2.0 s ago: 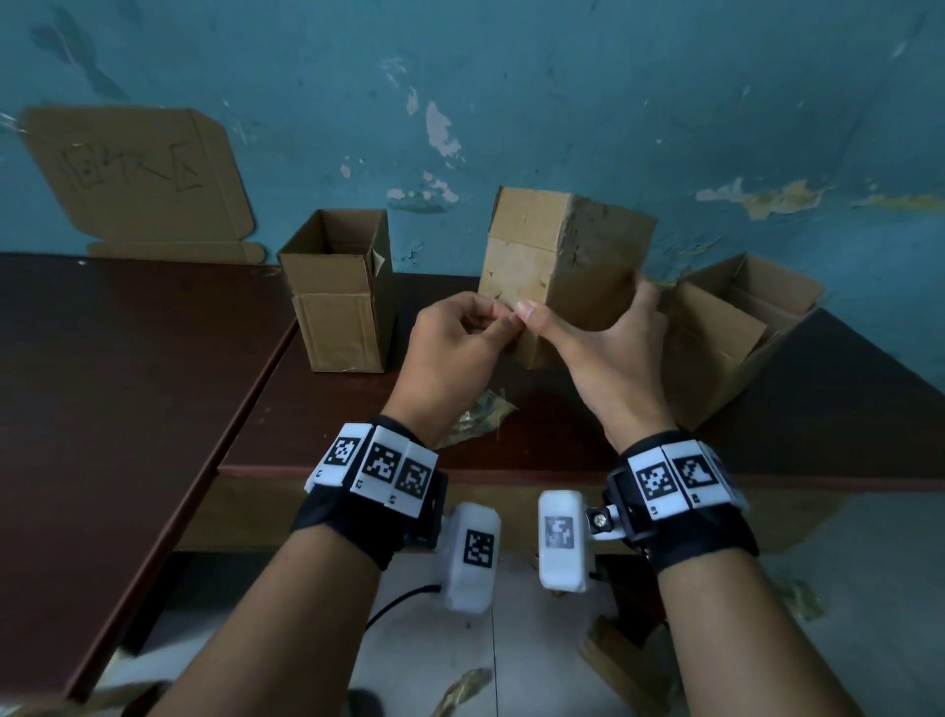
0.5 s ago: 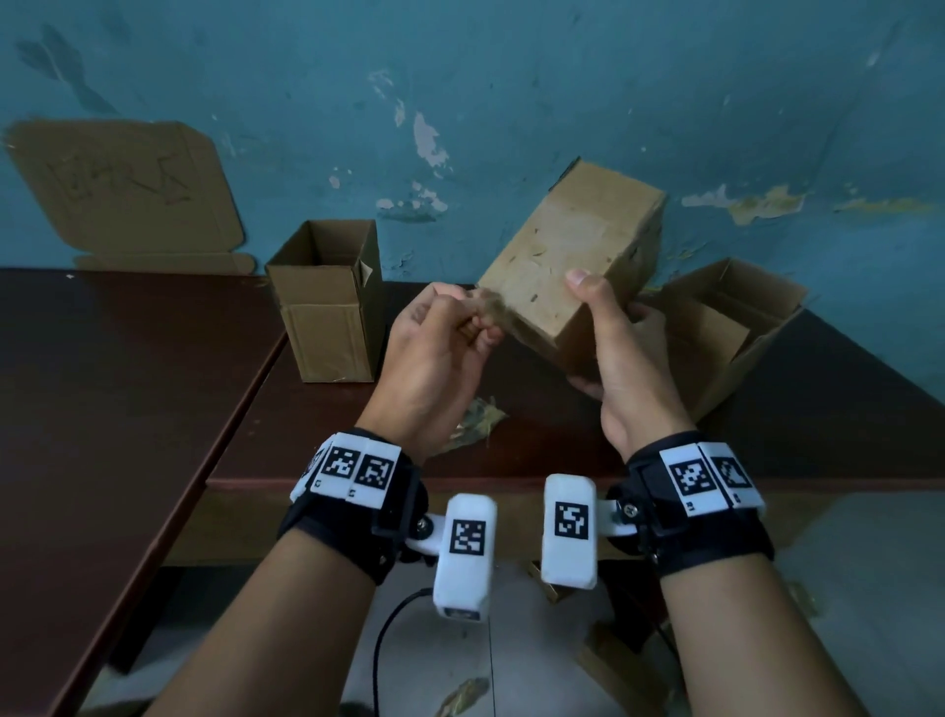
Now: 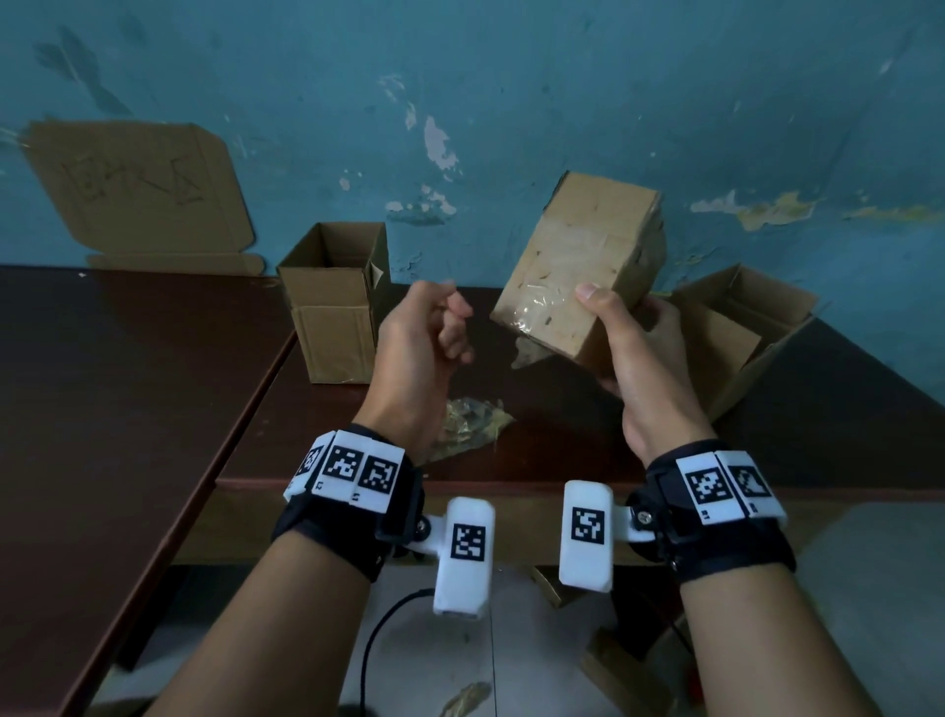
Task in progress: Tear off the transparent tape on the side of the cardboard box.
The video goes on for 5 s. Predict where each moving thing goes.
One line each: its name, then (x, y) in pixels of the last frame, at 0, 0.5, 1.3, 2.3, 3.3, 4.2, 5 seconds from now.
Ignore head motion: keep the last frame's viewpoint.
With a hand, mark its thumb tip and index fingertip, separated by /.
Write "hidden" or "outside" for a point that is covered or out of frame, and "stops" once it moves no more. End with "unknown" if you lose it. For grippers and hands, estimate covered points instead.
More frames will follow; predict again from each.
small taped cardboard box: (582, 269) (571, 274) (599, 273) (577, 264) (560, 277) (551, 283) (555, 306)
strip of transparent tape: (524, 322) (527, 312) (540, 323) (519, 344) (531, 309) (526, 315) (517, 372)
left hand: (446, 291)/(460, 314) (515, 320)/(508, 296) (529, 334)/(527, 337) (504, 346)/(498, 334) (518, 319)/(519, 295) (514, 323)/(510, 305) (501, 307)/(482, 290)
right hand: (574, 286)/(637, 289) (557, 300)/(615, 278) (586, 290)/(663, 295) (570, 284)/(633, 286) (556, 290)/(614, 282) (550, 294)/(604, 291) (600, 264)/(566, 311)

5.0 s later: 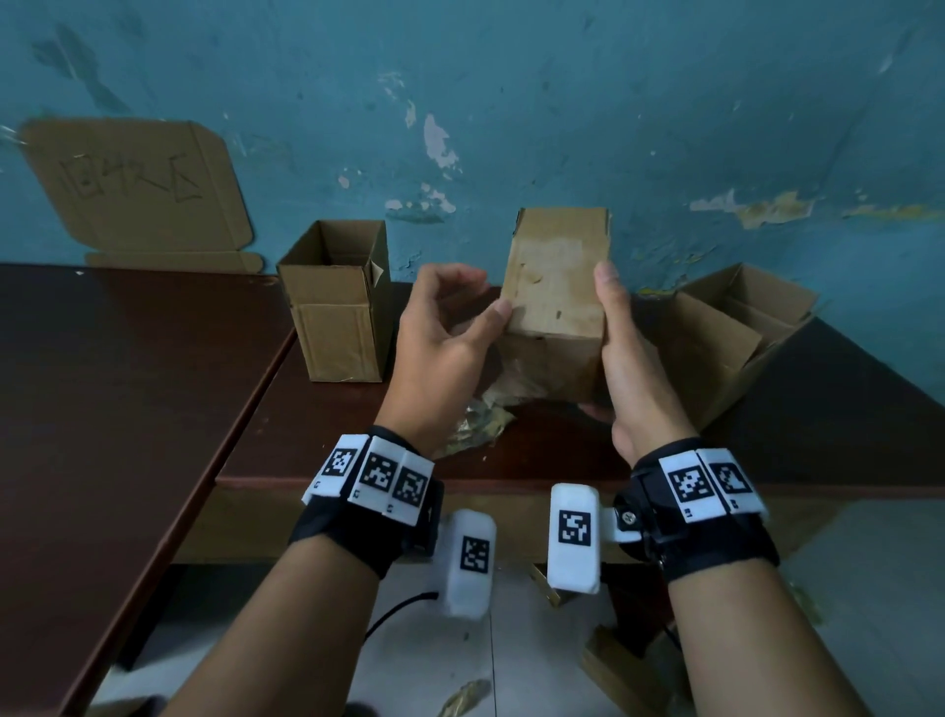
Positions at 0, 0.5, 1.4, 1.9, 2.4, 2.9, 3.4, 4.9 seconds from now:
small taped cardboard box: (555, 303) (544, 300) (524, 296) (529, 294) (525, 295) (525, 291) (543, 289) (543, 291)
strip of transparent tape: (517, 370) (531, 359) (506, 332) (512, 326) (516, 310) (523, 318) (541, 319) (539, 322)
left hand: (501, 305)/(482, 287) (527, 308)/(496, 269) (493, 293)/(486, 251) (503, 300)/(492, 256) (509, 310)/(487, 275) (514, 313)/(483, 271) (525, 337)/(497, 266) (535, 325)/(506, 292)
right hand: (600, 262)/(567, 309) (617, 245)/(549, 303) (523, 306)/(518, 329) (512, 318)/(521, 330) (524, 309)/(523, 331) (524, 335)/(522, 315) (549, 333)/(547, 307) (543, 330)/(561, 311)

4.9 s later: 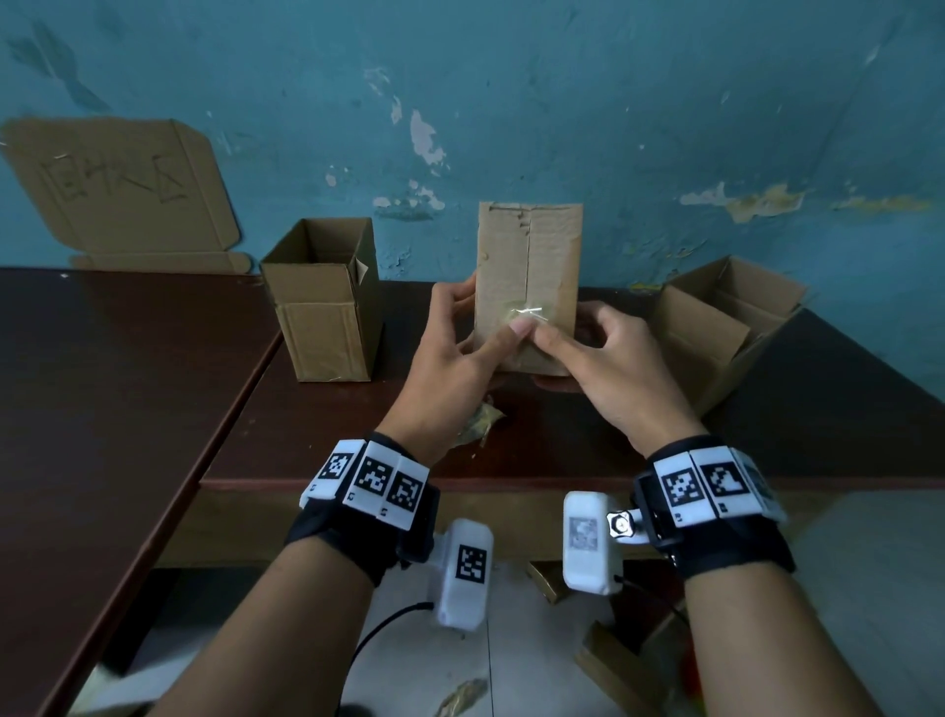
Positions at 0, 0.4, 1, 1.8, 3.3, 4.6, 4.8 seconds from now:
small taped cardboard box: (529, 287) (526, 295) (512, 293) (521, 294) (516, 293) (507, 286) (502, 284)
strip of transparent tape: (526, 318) (523, 319) (517, 321) (527, 330) (517, 352) (510, 362) (510, 358)
left hand: (520, 320)/(492, 288) (516, 314)/(486, 294) (493, 302)/(473, 296) (511, 319)/(484, 299) (493, 333)/(486, 292) (499, 334)/(481, 292) (492, 324)/(486, 299)
right hand: (529, 326)/(549, 307) (527, 333)/(523, 313) (519, 323)/(536, 306) (522, 325)/(530, 312) (538, 310)/(526, 308) (521, 356)/(523, 310) (525, 356)/(519, 310)

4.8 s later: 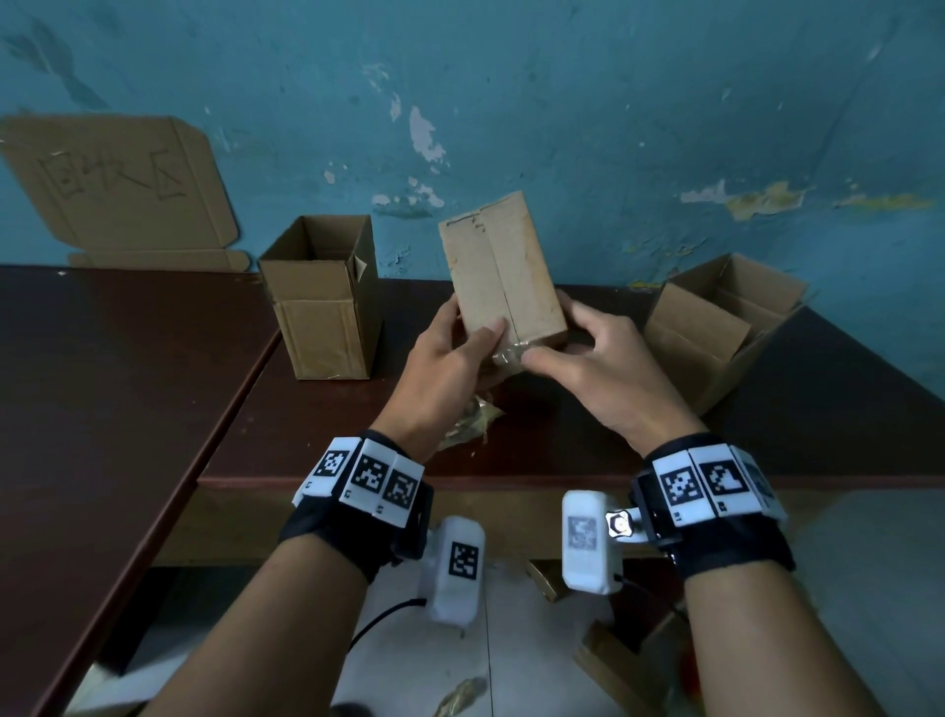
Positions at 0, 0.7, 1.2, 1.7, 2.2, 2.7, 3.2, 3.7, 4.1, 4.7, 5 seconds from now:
small taped cardboard box: (502, 281) (511, 329) (520, 327) (512, 322) (524, 323) (527, 331) (526, 331) (522, 330) stops
strip of transparent tape: (509, 355) (493, 285) (519, 308) (515, 322) (535, 338) (533, 350) (526, 350) (526, 355) (517, 360) stops
left hand: (492, 321)/(486, 296) (457, 271)/(517, 299) (496, 285)/(504, 279) (505, 293)/(501, 281) (525, 315)/(509, 298) (526, 327)/(505, 308) (518, 350)/(513, 313) (528, 336)/(509, 304) (521, 378)/(512, 315) (522, 364)/(507, 309) (522, 352)/(507, 305)
right hand: (525, 353)/(519, 307) (523, 302)/(548, 284) (545, 283)/(535, 320) (525, 313)/(522, 304) (547, 306)/(533, 310) (534, 325)/(533, 320) (530, 343)/(536, 324) (525, 348)/(529, 324) (525, 357)/(530, 332) (521, 344)/(531, 320) (529, 370)/(542, 316)

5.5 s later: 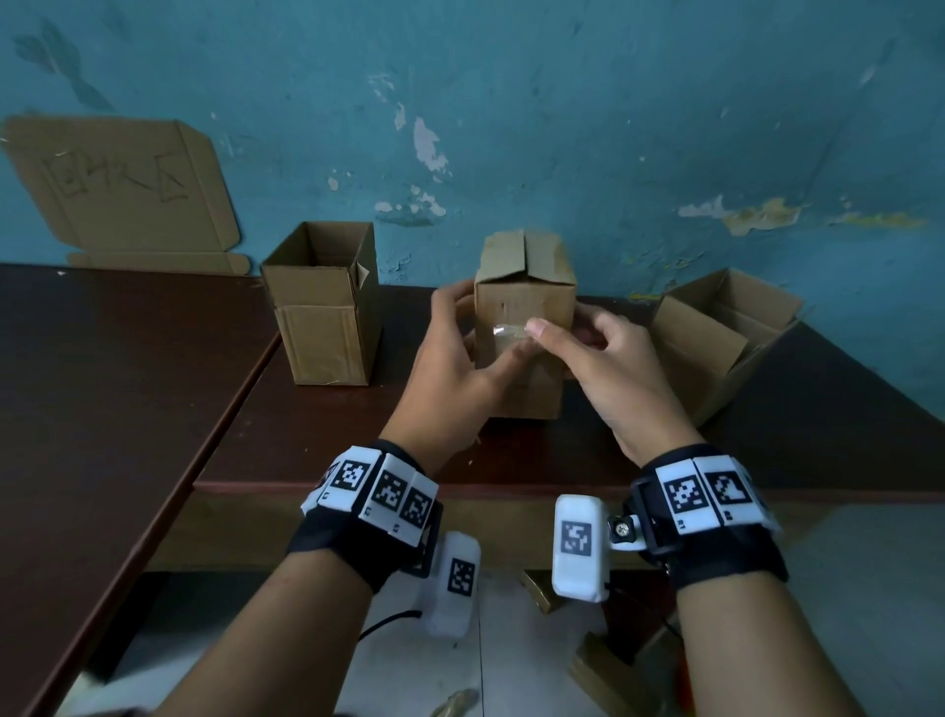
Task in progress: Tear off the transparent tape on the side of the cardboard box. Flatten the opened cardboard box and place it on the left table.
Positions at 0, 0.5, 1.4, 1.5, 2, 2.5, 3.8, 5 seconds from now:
small taped cardboard box: (524, 322) (532, 321) (535, 325) (533, 327) (533, 319) (532, 321) (513, 307) (546, 292)
strip of transparent tape: (509, 336) (511, 326) (415, 339) (413, 352) hidden hidden hidden hidden
left hand: (533, 340)/(482, 285) (527, 342)/(521, 310) (414, 344)/(404, 327) (414, 359)/(401, 340) (407, 368)/(408, 371) (407, 378)/(399, 356) (475, 323)/(481, 272) (464, 284)/(454, 319)
right hand: (531, 319)/(541, 307) (533, 303)/(551, 304) (522, 318)/(591, 295) (518, 321)/(586, 296) (520, 317)/(589, 290) (518, 318)/(588, 288) (570, 312)/(566, 303) (559, 301)/(596, 309)

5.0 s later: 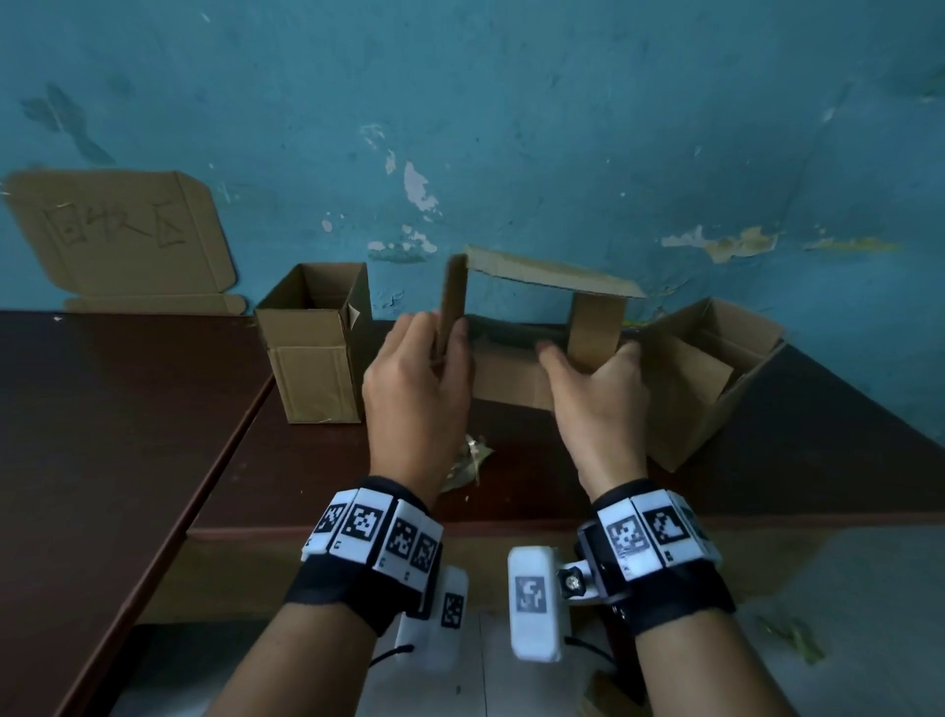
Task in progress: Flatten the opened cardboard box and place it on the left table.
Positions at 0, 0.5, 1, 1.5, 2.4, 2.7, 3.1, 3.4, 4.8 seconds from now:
small taped cardboard box: (534, 328) (533, 334) (514, 306) (498, 336) (492, 328) (474, 326) (397, 289) (214, 259) (32, 396)
left hand: (454, 324)/(446, 358) (456, 353)/(413, 249) (414, 312)/(430, 326) (439, 333)/(448, 340) (495, 348)/(539, 322) (457, 342)/(491, 322) (336, 305)/(357, 266) (95, 276)/(126, 247) outside
right hand: (548, 336)/(585, 342) (609, 300)/(580, 341) (604, 286)/(576, 285) (547, 309)/(575, 272) (489, 326)/(533, 276) (467, 322)/(511, 262) (379, 280)/(438, 202) (264, 248)/(324, 154) (28, 425)/(54, 435)

